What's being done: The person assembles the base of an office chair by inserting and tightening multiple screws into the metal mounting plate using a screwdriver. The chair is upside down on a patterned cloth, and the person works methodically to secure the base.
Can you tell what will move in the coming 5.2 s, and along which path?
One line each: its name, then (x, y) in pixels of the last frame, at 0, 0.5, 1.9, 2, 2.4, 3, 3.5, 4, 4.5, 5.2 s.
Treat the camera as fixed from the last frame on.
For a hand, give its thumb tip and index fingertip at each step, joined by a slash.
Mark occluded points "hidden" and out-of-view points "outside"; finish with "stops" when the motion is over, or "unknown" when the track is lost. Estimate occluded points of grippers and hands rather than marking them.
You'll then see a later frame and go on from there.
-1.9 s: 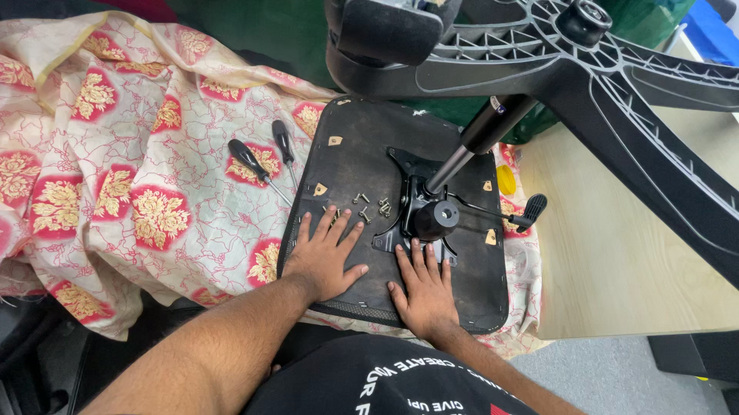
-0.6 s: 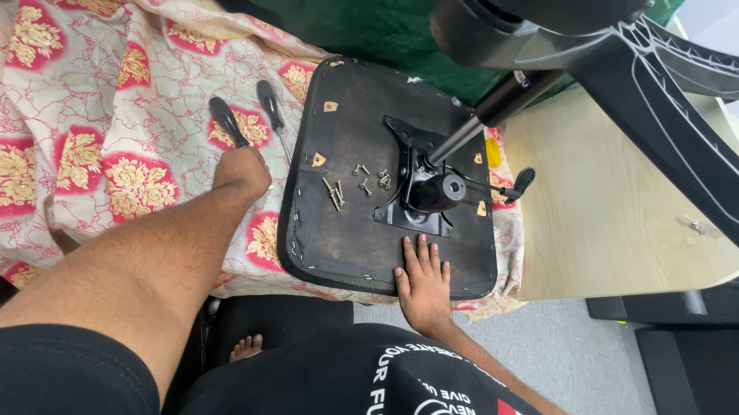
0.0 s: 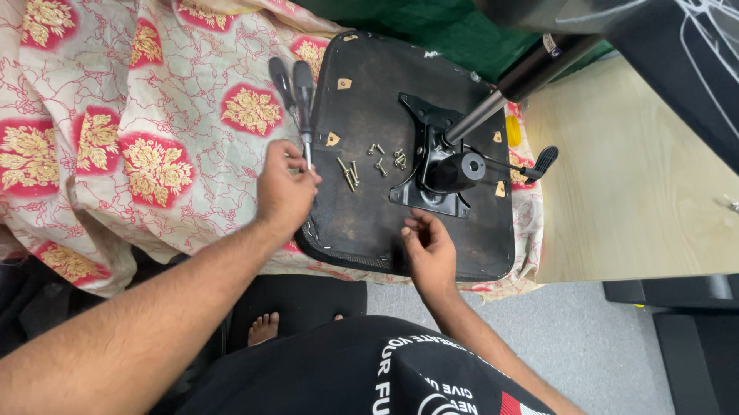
large black-handled screwdriver: (290, 106) (414, 242) (458, 192) (459, 190) (461, 186) (462, 188) (462, 184) (460, 190) (466, 191) (470, 191)
long metal screw: (343, 168) (343, 168) hidden hidden hidden hidden hidden (332, 190) (370, 182) (370, 187)
left hand: (310, 173)/(299, 154) (353, 259)/(352, 247) (343, 197)/(344, 167) (343, 198)/(343, 167) (342, 198)/(343, 168) (320, 188)/(339, 176) (319, 192)/(340, 175) (323, 185)/(340, 175) (369, 186)/(373, 177) (370, 185)/(374, 184)
right hand: (404, 227)/(411, 208) (421, 233)/(424, 222) (422, 180)/(438, 156) (422, 179)/(438, 154) (426, 177)/(438, 152) (425, 178)/(439, 155) (424, 176)/(436, 153) (424, 176)/(443, 151) (459, 176)/(471, 160) (464, 181)/(481, 168)

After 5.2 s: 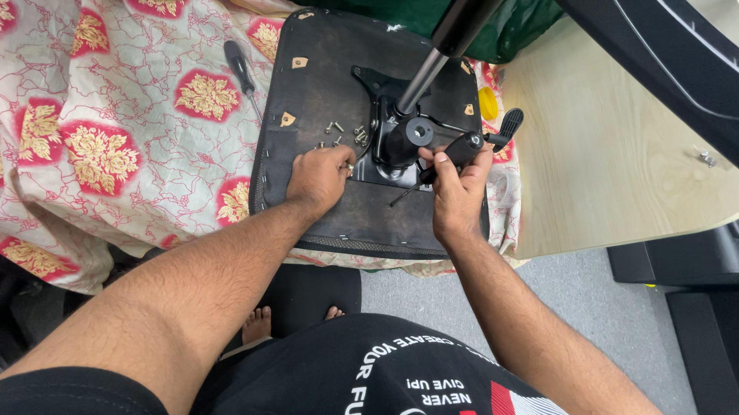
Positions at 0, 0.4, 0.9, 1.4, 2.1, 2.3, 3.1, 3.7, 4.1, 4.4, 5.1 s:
large black-handled screwdriver: (445, 163) (437, 160) (437, 160) (436, 159) (445, 163) (441, 160) (442, 163) (442, 163) (442, 162) (429, 143) (397, 135)
long metal screw: (349, 168) (349, 168) (349, 160) (316, 143) (323, 151) (330, 153) (358, 162) (355, 174) stops
left hand: (347, 166)/(351, 165) (348, 169)/(353, 166) (351, 163)/(352, 157) (318, 148)/(315, 137) (342, 223)/(327, 173) (355, 206)/(343, 151) (359, 165)/(361, 158) (354, 175)/(356, 173) stops
right hand: (442, 154)/(462, 139) (431, 156)/(467, 123) (430, 157)/(466, 125) (429, 155)/(466, 123) (438, 159)/(473, 127) (433, 157)/(468, 124) (435, 158)/(470, 127) (436, 159)/(469, 127) (433, 158)/(467, 126) (424, 142)/(466, 102) (390, 141)/(422, 98)

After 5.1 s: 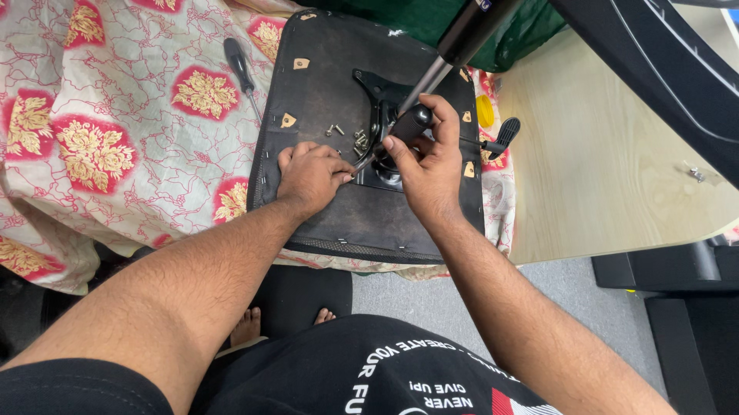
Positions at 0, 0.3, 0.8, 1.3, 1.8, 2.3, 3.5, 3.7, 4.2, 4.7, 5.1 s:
large black-handled screwdriver: (396, 135) (395, 134) (393, 137) (396, 138) (383, 135) stops
right hand: (389, 141)/(421, 98) (393, 135)/(418, 101) (393, 131)/(404, 92) (385, 128)/(402, 109) (395, 119)/(387, 100) (369, 119)/(370, 99) (384, 113)/(382, 104) (388, 110)/(374, 96) (390, 102)/(381, 97) (386, 107)/(378, 97) (382, 110)/(382, 103)

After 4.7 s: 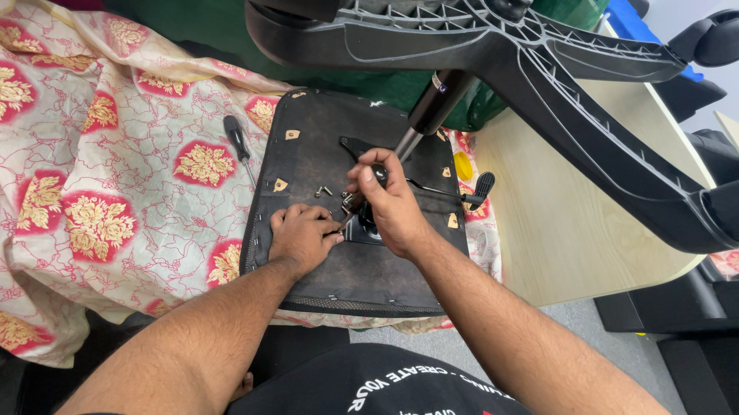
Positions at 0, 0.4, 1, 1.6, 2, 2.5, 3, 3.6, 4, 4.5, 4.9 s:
right hand: (367, 167)/(360, 158) (364, 170)/(364, 163) (364, 171)/(361, 165) (363, 178)/(360, 165) (358, 178)/(357, 168) (363, 178)/(355, 169) (380, 172)/(359, 167) (382, 176)/(363, 166) (366, 181)/(362, 169) (372, 180)/(367, 173) (375, 182)/(365, 170)

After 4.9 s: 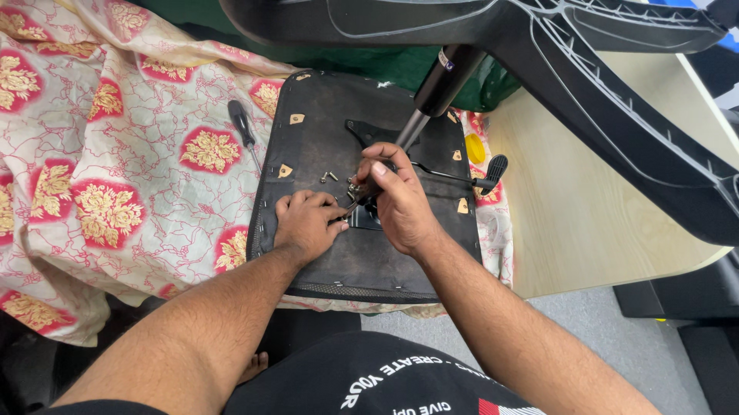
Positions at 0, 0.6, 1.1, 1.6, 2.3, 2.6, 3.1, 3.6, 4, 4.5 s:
right hand: (378, 166)/(368, 154) (374, 177)/(372, 170) (397, 175)/(371, 167) (397, 181)/(389, 175) (380, 181)/(376, 174) (390, 170)/(368, 165) (378, 167)/(364, 164) (370, 172)/(365, 167) (375, 169)/(354, 168) (382, 166)/(359, 162)

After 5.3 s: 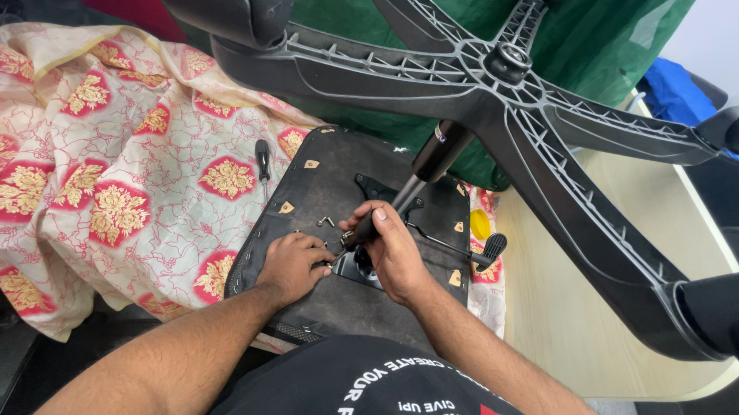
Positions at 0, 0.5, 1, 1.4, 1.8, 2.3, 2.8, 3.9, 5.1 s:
large black-handled screwdriver: (359, 234) (362, 242) (358, 249) (364, 253) (358, 245) (360, 243) (362, 243) (356, 247) (363, 245)
right hand: (381, 210)/(357, 211) (372, 224)/(371, 219) (370, 244)/(366, 232) (382, 244)/(366, 225) (367, 238)/(356, 230) (381, 230)/(360, 219) (383, 231)/(362, 226) (371, 234)/(366, 225) (383, 233)/(360, 225)

